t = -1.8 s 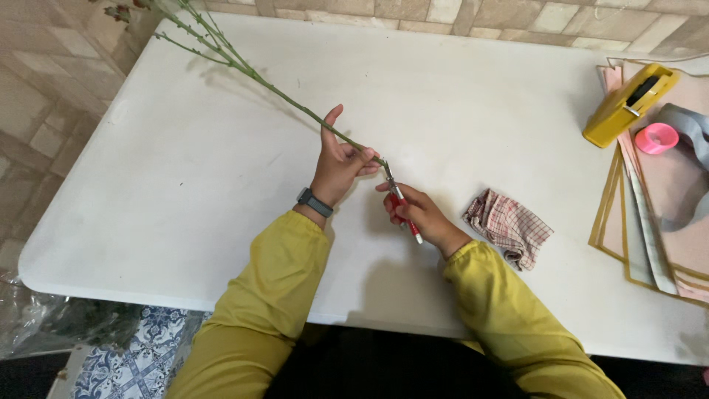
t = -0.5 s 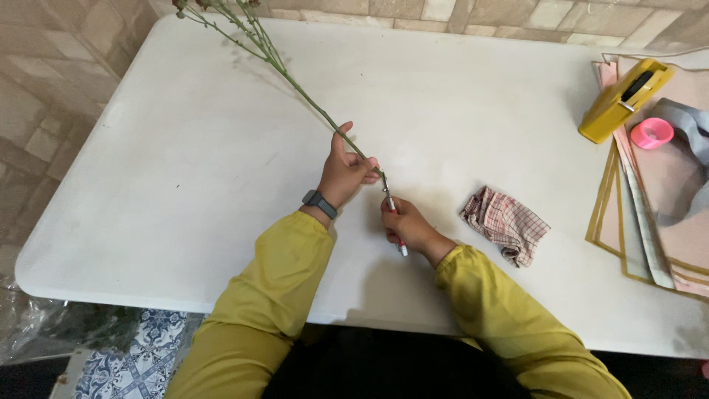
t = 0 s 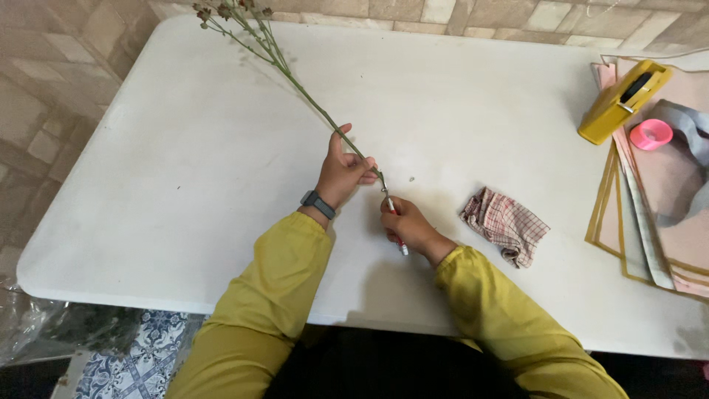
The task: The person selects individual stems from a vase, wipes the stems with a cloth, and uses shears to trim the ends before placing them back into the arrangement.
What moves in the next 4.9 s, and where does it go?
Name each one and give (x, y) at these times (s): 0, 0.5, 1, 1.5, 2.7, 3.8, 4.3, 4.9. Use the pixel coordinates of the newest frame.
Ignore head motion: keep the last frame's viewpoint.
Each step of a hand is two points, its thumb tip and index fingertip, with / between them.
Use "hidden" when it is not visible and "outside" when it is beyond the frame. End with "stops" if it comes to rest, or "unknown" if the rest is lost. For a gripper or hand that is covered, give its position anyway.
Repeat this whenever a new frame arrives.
dark red flower stem: (299, 89) (322, 78) (344, 93) (405, 110) (418, 149) (368, 151) (377, 157) (441, 190)
red-handled shears: (392, 211) (437, 177) (440, 174) (457, 185) stops
checkered cloth: (505, 225) (505, 225) (505, 225) (505, 225) (505, 225) (505, 225) (491, 207) (630, 282)
left hand: (372, 161)/(348, 127) (388, 173)/(369, 133) (394, 184)/(383, 141) (415, 222)/(411, 172) (421, 223)/(416, 220) (387, 219)/(377, 189) (384, 214)/(377, 187) (639, 284)/(617, 222)
right hand: (382, 220)/(382, 216) (427, 184)/(454, 177) (423, 179)/(452, 175) (407, 174)/(413, 174) (412, 165)/(407, 161) (371, 171)/(379, 161) (480, 219)/(503, 189) (634, 266)/(631, 247)

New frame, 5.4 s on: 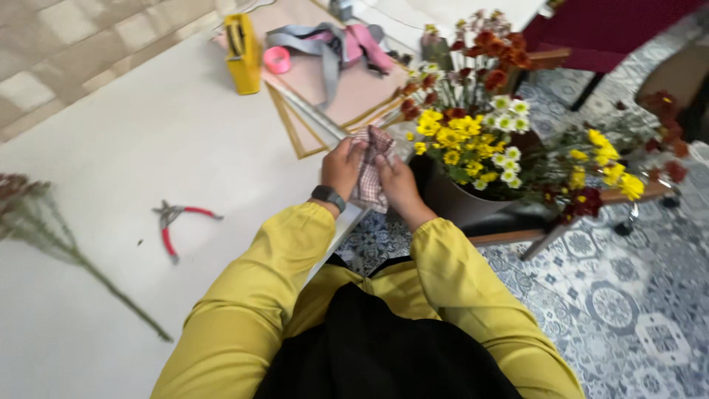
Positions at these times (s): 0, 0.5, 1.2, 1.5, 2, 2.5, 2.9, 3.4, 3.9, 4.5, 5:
checkered cloth: (372, 166) (350, 163) (364, 170) (361, 168) (368, 164) (354, 167) (354, 144) stops
tall white daisy stem: (507, 115) (507, 115) (507, 115) (507, 119) (530, 90) (543, 59) (500, 67) (492, 59) (546, 89) (482, 57) (528, 65)
left hand: (363, 142)/(360, 140) (327, 143)/(330, 147) (347, 145)/(345, 142) (343, 145)/(344, 143) (359, 144)/(349, 138) (352, 157)/(340, 136) (498, 117)/(490, 83) (499, 96)/(477, 108) (503, 127)/(508, 86) (489, 97)/(460, 85) (502, 111)/(492, 100)
right hand: (377, 156)/(378, 159) (430, 192)/(437, 191) (501, 183)/(528, 162) (494, 144)/(506, 142) (510, 114)/(518, 109) (523, 82)/(526, 80) (490, 97)/(493, 89) (495, 152)/(504, 136) (494, 142)/(508, 135) (497, 158)/(495, 135) (491, 147)/(497, 142)

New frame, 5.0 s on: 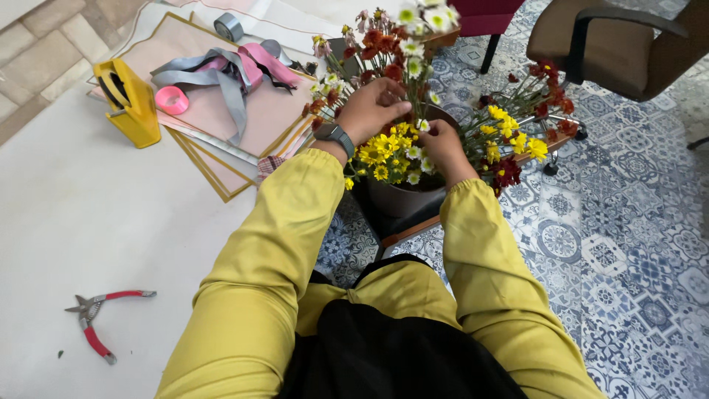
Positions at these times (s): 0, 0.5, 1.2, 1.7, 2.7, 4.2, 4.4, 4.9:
tall white daisy stem: (419, 61) (394, 61) (393, 60) (412, 65) (429, 61) (391, 60) (391, 58) (379, 54)
left hand: (412, 105)/(402, 96) (405, 89)/(392, 92) (404, 89)/(389, 90) (418, 92)/(405, 85) (431, 132)/(427, 130) (416, 128)/(424, 113) (417, 126)/(420, 127) (411, 137)/(411, 138)
right hand: (416, 137)/(420, 130) (411, 141)/(417, 134) (414, 140)/(423, 115) (438, 136)/(437, 137) (441, 127)/(441, 129) (417, 142)/(422, 135) (416, 138)/(422, 130) (414, 140)/(416, 129)

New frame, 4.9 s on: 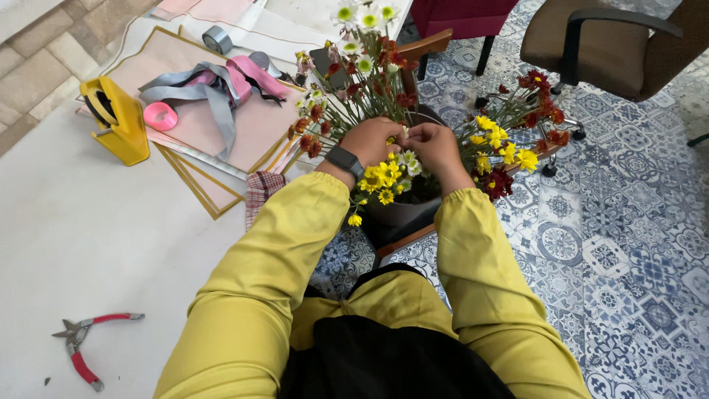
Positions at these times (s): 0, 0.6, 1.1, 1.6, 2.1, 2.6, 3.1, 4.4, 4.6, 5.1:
tall white daisy stem: (366, 61) (368, 66) (381, 66) (417, 61) (452, 56) (423, 35) (398, 52) (395, 63) (411, 65) (447, 56)
small white daisy stem: (408, 163) (408, 163) (408, 163) (398, 145) (409, 114) (404, 99) (378, 100) (375, 90) (372, 92) (380, 103)
left hand: (400, 144)/(399, 145) (375, 146)/(390, 130) (372, 148)/(394, 138) (404, 135)/(407, 126) (372, 119)/(386, 74) (422, 138)/(398, 68) (391, 112)/(384, 67) (391, 102)/(367, 76) (387, 100)/(370, 78) (394, 109)/(379, 84)
right hand: (404, 146)/(406, 135) (395, 150)/(397, 140) (394, 141)/(396, 133) (405, 139)/(406, 129) (428, 107)/(433, 104) (429, 94)/(426, 85) (396, 140)/(397, 119) (416, 123)/(413, 117) (424, 124)/(419, 119) (443, 110)/(433, 102)

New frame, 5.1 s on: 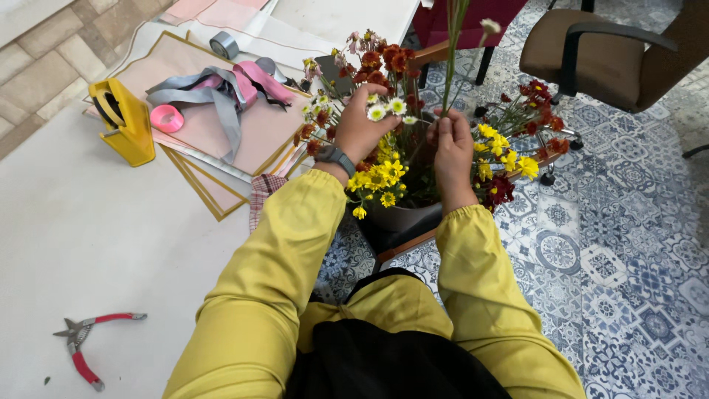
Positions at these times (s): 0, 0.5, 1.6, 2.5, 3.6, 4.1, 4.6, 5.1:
checkered cloth: (264, 193) (264, 193) (264, 193) (264, 193) (4, 385) outside outside outside
tall white daisy stem: (451, 64) (478, 59) (181, 150) outside outside outside outside outside
left hand: (399, 115)/(385, 90) (399, 133)/(383, 79) (146, 153)/(140, 143) outside outside outside outside outside
right hand: (446, 116)/(437, 109) (471, 90)/(465, 76) (216, 178)/(209, 162) (48, 321)/(25, 319) outside outside outside outside

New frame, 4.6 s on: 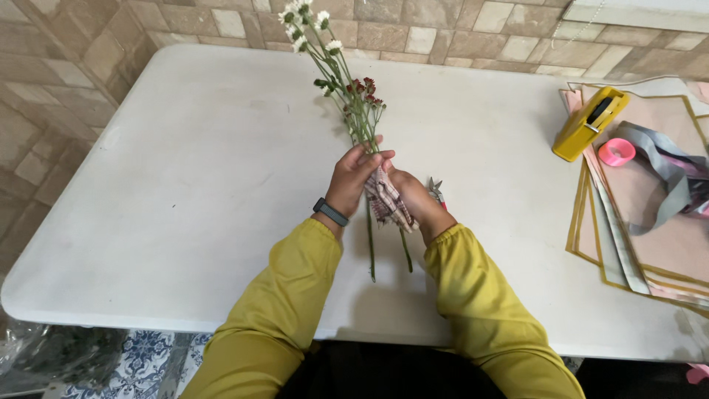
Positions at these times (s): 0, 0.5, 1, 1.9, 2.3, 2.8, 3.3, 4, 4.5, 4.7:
checkered cloth: (387, 197) (377, 203) (379, 209) (387, 204) (381, 202) (389, 212) (381, 215) (380, 230) (378, 243) (409, 222)
tall white daisy stem: (354, 122) (351, 135) (360, 139) (341, 135) (337, 135) (328, 136) (343, 135) (331, 135) stops
left hand: (379, 157)/(379, 136) (369, 156)/(362, 133) (374, 163)/(369, 145) (364, 160)/(358, 145) (359, 157)/(355, 143) (347, 152)/(338, 142) (357, 155)/(354, 143) (347, 151)/(339, 145) stops
right hand: (387, 157)/(366, 175) (380, 185)/(372, 181) (383, 183)/(366, 195) (386, 197)/(382, 186) (383, 195)/(384, 186) (397, 212)/(393, 201) (380, 200)/(379, 194) (365, 214)/(359, 206) (371, 227)/(363, 226) (404, 213)/(396, 213)

